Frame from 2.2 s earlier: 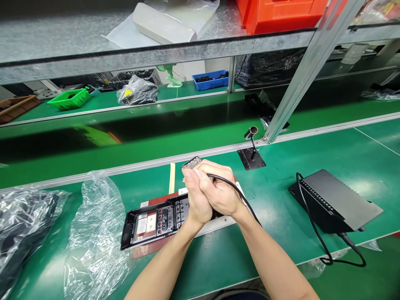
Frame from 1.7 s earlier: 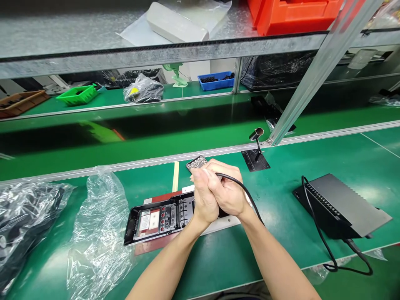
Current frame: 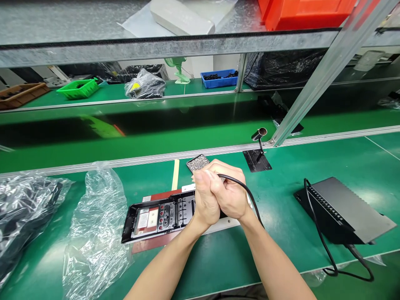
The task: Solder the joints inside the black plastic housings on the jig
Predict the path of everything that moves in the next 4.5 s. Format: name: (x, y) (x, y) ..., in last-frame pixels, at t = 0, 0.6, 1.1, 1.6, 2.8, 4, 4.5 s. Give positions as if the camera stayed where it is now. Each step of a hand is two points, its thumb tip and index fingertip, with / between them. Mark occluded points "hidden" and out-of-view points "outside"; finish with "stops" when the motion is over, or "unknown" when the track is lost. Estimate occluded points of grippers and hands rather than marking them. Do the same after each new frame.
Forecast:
left hand: (199, 172)/(213, 188) (200, 172)/(215, 188) (200, 173)/(214, 190) (201, 172)/(215, 188) (205, 172)/(217, 189) stops

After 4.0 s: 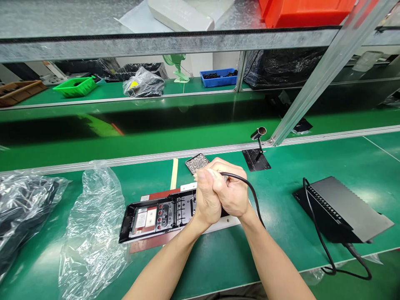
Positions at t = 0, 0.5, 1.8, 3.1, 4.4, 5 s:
yellow-handled soldering iron with black cord: (220, 176) (220, 177) (224, 179) (223, 176) (211, 198) (211, 198)
left hand: (202, 171)/(220, 189) (202, 173)/(217, 190) (204, 175)/(219, 191) (207, 178)/(230, 190) (180, 196)/(177, 207) (181, 198)/(176, 209)
right hand: (207, 172)/(206, 188) (208, 173)/(205, 188) (209, 174)/(209, 191) (210, 171)/(195, 179) (221, 170)/(216, 194) (224, 174)/(213, 194)

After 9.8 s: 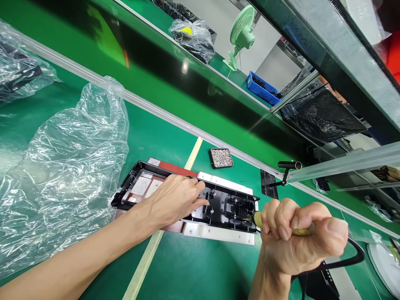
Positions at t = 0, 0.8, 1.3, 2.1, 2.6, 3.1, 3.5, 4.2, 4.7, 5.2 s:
yellow-handled soldering iron with black cord: (284, 227) (284, 225) (284, 225) (283, 225) (282, 225) (287, 229) (289, 230) (285, 230) (300, 228) (291, 210)
right hand: (325, 216)/(300, 231) (323, 213)/(299, 227) (325, 214)/(298, 227) (317, 214)/(298, 230) (316, 213)/(296, 226) (332, 220)/(301, 235) (344, 227)/(307, 239) (320, 216)/(299, 233) (362, 216)/(325, 231) (337, 195)/(313, 208)

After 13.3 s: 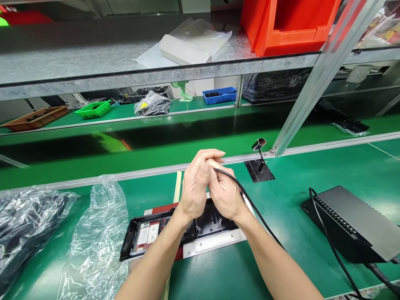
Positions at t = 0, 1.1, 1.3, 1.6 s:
left hand: (207, 162)/(224, 156) (226, 170)/(230, 176) stops
right hand: (204, 166)/(207, 182) (193, 174)/(193, 181) (192, 175)/(197, 186) (195, 173)/(196, 185)

